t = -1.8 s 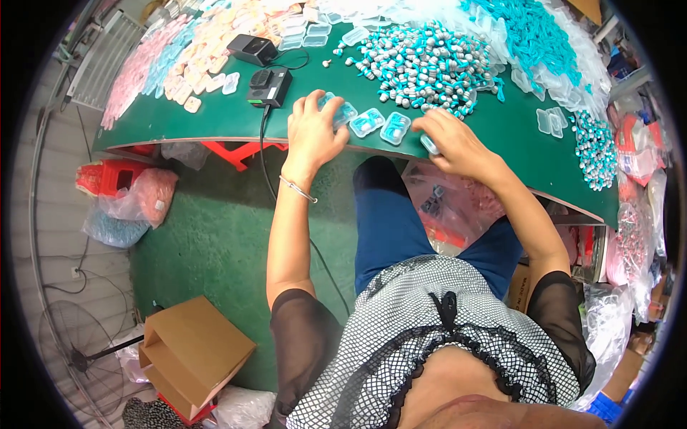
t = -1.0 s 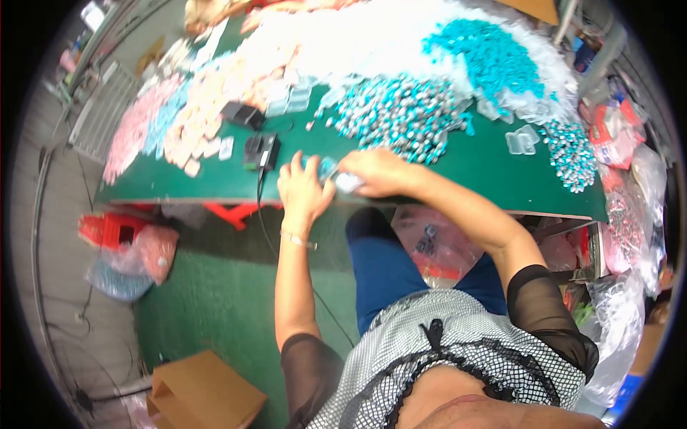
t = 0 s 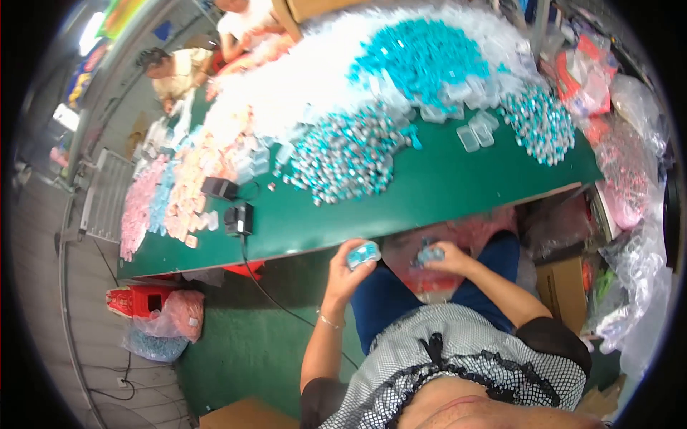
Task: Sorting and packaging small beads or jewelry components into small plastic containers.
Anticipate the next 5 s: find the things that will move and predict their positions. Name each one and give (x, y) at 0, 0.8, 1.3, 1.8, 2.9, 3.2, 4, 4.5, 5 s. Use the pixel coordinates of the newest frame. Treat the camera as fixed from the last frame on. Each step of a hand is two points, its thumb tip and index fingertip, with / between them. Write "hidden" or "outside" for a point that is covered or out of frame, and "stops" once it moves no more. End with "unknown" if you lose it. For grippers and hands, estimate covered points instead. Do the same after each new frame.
clear hinged plastic case: (474, 136) (474, 136) (474, 136) (474, 136) (452, 150) (446, 156) (425, 170) (420, 176) (418, 177)
clear hinged plastic case: (486, 122) (486, 122) (486, 122) (486, 122) (486, 122) (486, 122) (464, 151) (452, 173) (458, 162)
left hand: (372, 261)/(364, 245) (446, 251)/(438, 238) (520, 356)/(530, 359) (500, 420)/(535, 404) outside/(495, 413) (493, 236)/(502, 228) (430, 193)/(430, 183) (427, 198)/(425, 186) (432, 198)/(433, 184)
right hand: (423, 266)/(423, 256) (453, 237)/(449, 234) (422, 249)/(420, 249) (440, 256)/(435, 250) (467, 166)/(460, 155) (461, 175)/(453, 166) (471, 133)/(467, 131) (463, 164)/(457, 156) (474, 176)/(475, 170)

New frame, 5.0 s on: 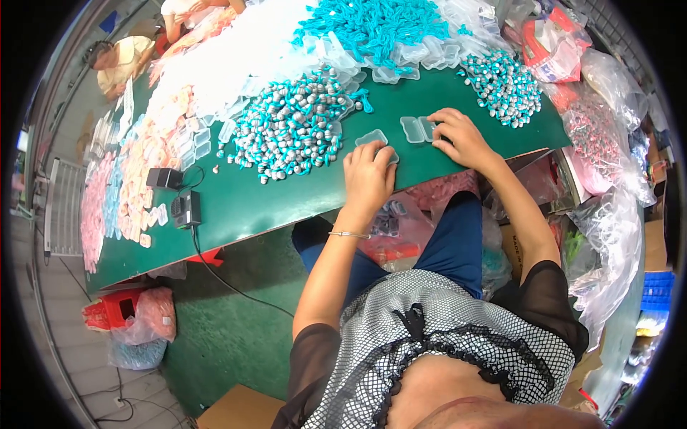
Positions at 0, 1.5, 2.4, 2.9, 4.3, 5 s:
clear hinged plastic case: (376, 146) (347, 157) (313, 187) (306, 191) (293, 202) (293, 202)
clear hinged plastic case: (419, 129) (379, 142) (344, 173) (334, 175) hidden (325, 187)
clear hinged plastic case: hidden (411, 140) (378, 169) (361, 172) stops
clear hinged plastic case: hidden hidden (449, 97) (408, 150) (386, 166) (386, 166)
coiled teal cord: hidden (412, 130) (371, 159) (357, 166) stops
left hand: (392, 168)/(393, 152) (401, 167)/(398, 145) (365, 199)/(366, 180) (360, 200)/(359, 181) (346, 201)/(345, 175) (402, 113)/(394, 103)
right hand: (436, 143)/(438, 137) (423, 92)/(417, 82) (463, 99)/(461, 87) (430, 137)/(426, 127) (388, 82)/(388, 77) (429, 133)/(425, 124)

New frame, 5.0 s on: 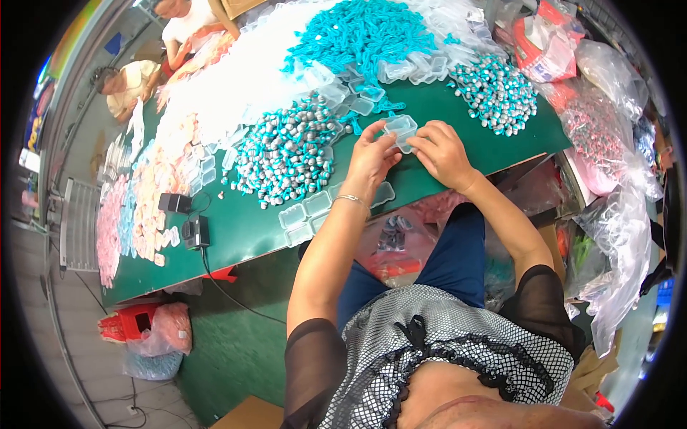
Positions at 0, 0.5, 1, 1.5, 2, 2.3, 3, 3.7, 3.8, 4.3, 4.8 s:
clear hinged plastic case: (400, 131) (421, 161) (409, 167) (408, 176) (408, 176) (398, 175) stops
clear hinged plastic case: (406, 136) (424, 143) (443, 161) (440, 165) (427, 167) stops
clear hinged plastic case: hidden hidden hidden hidden hidden (359, 111) (366, 109) (410, 132) (416, 135) (443, 151) (435, 152)
clear hinged plastic case: hidden hidden hidden hidden hidden hidden (384, 119) (454, 121) (465, 132) (465, 143) (460, 152)
left hand: (392, 133)/(385, 123) (404, 148)/(404, 133) (400, 166)/(397, 158) (395, 176)/(389, 165) (399, 190)/(397, 173) (365, 141)/(365, 131) (358, 133)/(361, 124) (461, 150)/(458, 139) (472, 160)/(470, 149) (457, 176)/(453, 162) (455, 183)/(449, 166)
right hand: (419, 151)/(414, 142) (442, 154)/(430, 147) (460, 170)/(461, 166) (447, 181)/(449, 160) (435, 188)/(436, 164) (397, 136)/(394, 122) (399, 113)/(390, 102) (471, 140)/(467, 131) (481, 152)/(476, 143) (476, 163)/(471, 157) (416, 122)/(409, 110)

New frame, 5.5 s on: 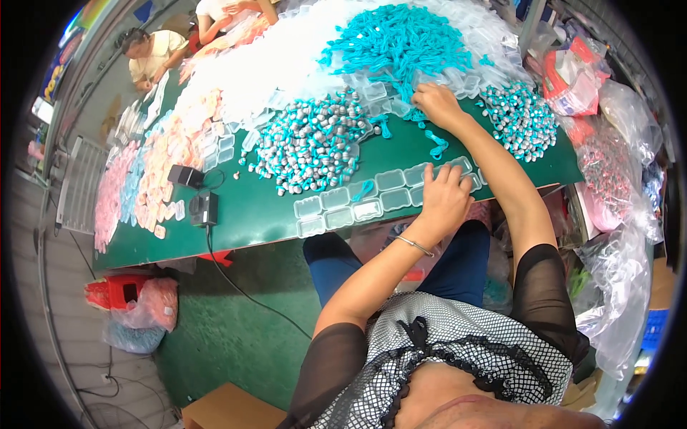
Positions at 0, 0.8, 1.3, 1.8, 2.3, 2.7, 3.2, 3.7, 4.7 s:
clear hinged plastic case: (392, 190) (392, 190) (392, 190) (392, 190) (392, 190) (392, 190) (398, 189) (371, 197) (371, 197)
clear hinged plastic case: (448, 179) (448, 179) (448, 179) (448, 179) (448, 179) (448, 179) (448, 179) (431, 181) (424, 191)
clear hinged plastic case: (442, 169) (457, 179) (457, 179) (457, 179) (457, 179) (457, 179) (457, 179) (453, 167) (451, 182)
clear hinged plastic case: (423, 83) (493, 145) (494, 157) (504, 158) (510, 170) (502, 169) stops
coiled teal cord: hidden (509, 150) (502, 166) (510, 168) (511, 179) (504, 179) stops
left hand: (469, 200)/(467, 183) (478, 139)/(472, 131) (481, 147)/(480, 140) (489, 145)/(490, 140) (479, 187)/(476, 167) (478, 191)/(477, 169) (400, 212)/(393, 179) (379, 213)/(376, 193) (380, 227)/(375, 204)
right hand: (420, 105)/(418, 104) (516, 155)/(513, 137) (503, 169)/(502, 158) (511, 180)/(513, 173) (513, 186)/(516, 182) (511, 187)/(511, 181) (480, 195)/(477, 184) (428, 202)/(426, 189) (473, 187)/(481, 163)

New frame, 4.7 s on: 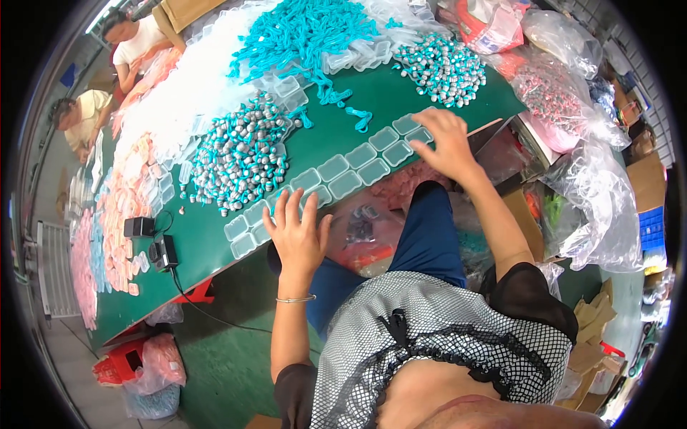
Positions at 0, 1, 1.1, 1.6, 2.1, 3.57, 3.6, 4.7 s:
clear hinged plastic case: hidden (292, 93) (292, 93) (312, 80) (376, 129) (445, 119) (445, 119) hidden
left hand: (328, 217)/(316, 195) (352, 196)/(345, 171) (353, 197)/(344, 173) (333, 168)/(321, 151) (356, 128)/(363, 121) (426, 148)/(417, 122) (424, 148)/(415, 121) (425, 149)/(416, 133)
right hand: (412, 148)/(413, 122) (343, 97)/(335, 84) (316, 92)/(306, 82) (326, 77)/(322, 74) (402, 129)/(396, 122) (455, 140)/(452, 130) (455, 139)/(452, 129) (435, 137)/(433, 128)

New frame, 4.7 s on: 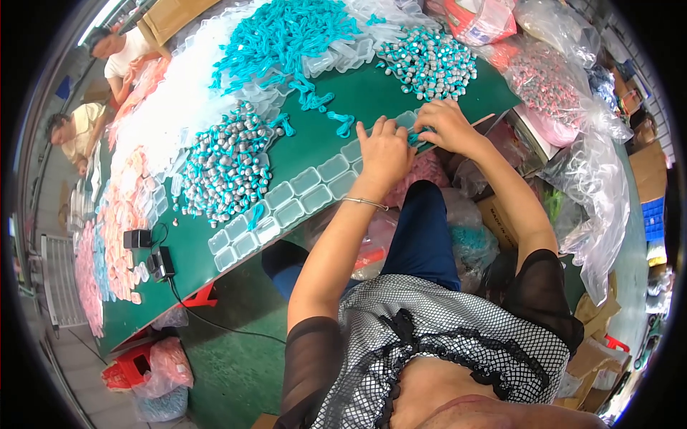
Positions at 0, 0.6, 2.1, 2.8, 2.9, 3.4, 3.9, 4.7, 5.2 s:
coiled teal cord: (416, 136) (414, 133) (414, 133) (414, 133) (414, 133) (414, 133) (404, 137) (389, 144) (389, 144)
bunch of teal cords: (340, 122) (321, 101) (292, 90) (318, 152) (335, 148) (376, 145) (371, 144) (345, 157) (345, 159)
coiled teal cord: hidden hidden hidden (340, 92) (390, 95) (444, 123) (434, 123) stops
left hand: (411, 150)/(402, 133) (363, 124)/(354, 102) (302, 92)/(302, 85) (313, 143)/(312, 130) (327, 138)/(328, 127) (372, 136)/(372, 125) (366, 136)/(368, 123) (339, 146)/(345, 132) (339, 147)/(344, 133)
right hand: (422, 137)/(419, 128) (421, 124)/(421, 115) (367, 107)/(365, 100) (355, 93)/(352, 89) (402, 96)/(399, 91) (442, 126)/(440, 119) (408, 129)/(401, 115) (399, 146)/(395, 139) (397, 142)/(394, 136)

